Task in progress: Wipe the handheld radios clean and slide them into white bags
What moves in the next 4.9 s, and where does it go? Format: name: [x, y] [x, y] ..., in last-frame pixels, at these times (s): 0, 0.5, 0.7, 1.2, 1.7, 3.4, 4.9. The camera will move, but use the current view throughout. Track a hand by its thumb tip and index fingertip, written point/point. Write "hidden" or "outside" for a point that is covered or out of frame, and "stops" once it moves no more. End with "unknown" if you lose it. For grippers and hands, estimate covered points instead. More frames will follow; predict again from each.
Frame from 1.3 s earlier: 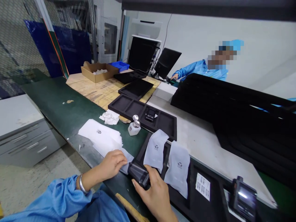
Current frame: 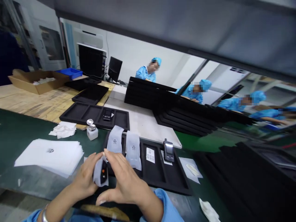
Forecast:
white bag: [99, 171] [115, 164] [136, 157] [154, 157] stops
black handheld radio: [169, 151] [169, 151] [169, 151] [169, 150] [172, 150] [106, 171] [105, 172]
white bag: hidden hidden hidden hidden hidden [72, 162] [72, 173]
left hand: [100, 173]/[101, 153] [123, 156]/[120, 151] [143, 141]/[139, 131] [135, 172]/[137, 167] [131, 180]/[132, 174] [74, 160]/[77, 164] [89, 184]/[94, 159]
right hand: [98, 198]/[107, 151] [106, 184]/[115, 157] [140, 170]/[137, 156] [174, 145]/[178, 142] [171, 141]/[178, 137] [103, 180]/[109, 164] [101, 184]/[103, 163]

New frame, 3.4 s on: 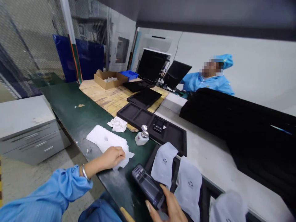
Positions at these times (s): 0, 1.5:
white bag: [121, 157] [125, 171]
left hand: [124, 157]/[124, 160] [136, 193]/[149, 172]
right hand: [151, 200]/[160, 185] [149, 203]/[155, 181]

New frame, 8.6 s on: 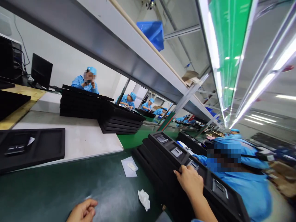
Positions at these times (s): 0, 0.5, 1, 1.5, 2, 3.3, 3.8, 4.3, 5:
black foam tray: [197, 173] [200, 175] [200, 174] [147, 198] outside outside stops
black handheld radio: [161, 139] [161, 139] [161, 139] [161, 139] [161, 139] outside outside outside outside
black handheld radio: [176, 152] [176, 152] [176, 152] [176, 152] [176, 152] outside outside outside [72, 219]
left hand: [98, 212]/[97, 209] outside/[91, 220] outside [63, 205]/[67, 191] outside outside outside outside/[47, 220] outside/[48, 214]
right hand: [178, 170]/[182, 170] [176, 166]/[182, 164] [175, 165]/[179, 163] outside outside outside/[57, 213] outside/[56, 218] outside/[65, 211] outside/[62, 211]

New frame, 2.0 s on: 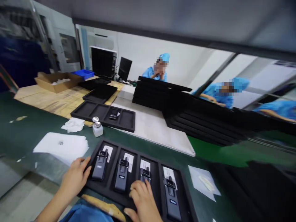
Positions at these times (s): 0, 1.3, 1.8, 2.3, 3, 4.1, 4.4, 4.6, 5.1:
black handheld radio: [100, 165] [113, 164] [121, 169] [128, 168] [128, 166] [120, 155] [118, 148] [107, 148] [116, 144]
black handheld radio: [122, 174] [126, 170] [127, 171] [135, 171] [135, 168] [132, 158] [131, 156] [140, 160] [129, 156]
left hand: [89, 165]/[91, 157] [116, 163]/[115, 154] [120, 166]/[120, 157] [123, 174]/[128, 156] [125, 173]/[128, 155] [117, 150]/[121, 151] [115, 143]/[118, 145] [109, 140]/[110, 140] [119, 148]/[117, 134]
right hand: [126, 211]/[128, 198] [130, 168]/[130, 158] [129, 171]/[130, 161] [130, 178]/[136, 160] [128, 174]/[134, 159] unknown

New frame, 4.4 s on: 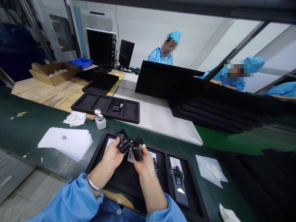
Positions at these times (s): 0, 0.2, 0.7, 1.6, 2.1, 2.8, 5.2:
black handheld radio: [123, 141] [111, 142] [120, 138] [116, 143] stops
black handheld radio: [137, 149] [146, 152] [135, 148] [134, 151] stops
black handheld radio: [154, 166] [154, 166] [154, 166] [162, 176] [169, 176] [172, 170] [167, 161]
black handheld radio: [179, 187] [179, 187] [179, 187] [180, 181] [183, 180] [171, 177] [176, 166]
left hand: [119, 137]/[123, 139] [113, 133]/[113, 134] [124, 141]/[120, 128] [162, 184]/[166, 159] [167, 173]/[156, 155] [163, 166]/[160, 158] [154, 148]/[155, 149]
right hand: [143, 141]/[140, 146] [149, 142]/[148, 146] [130, 139]/[134, 134] [177, 184]/[182, 173] [180, 183]/[185, 168] [173, 176]/[172, 164] [181, 163]/[177, 158]

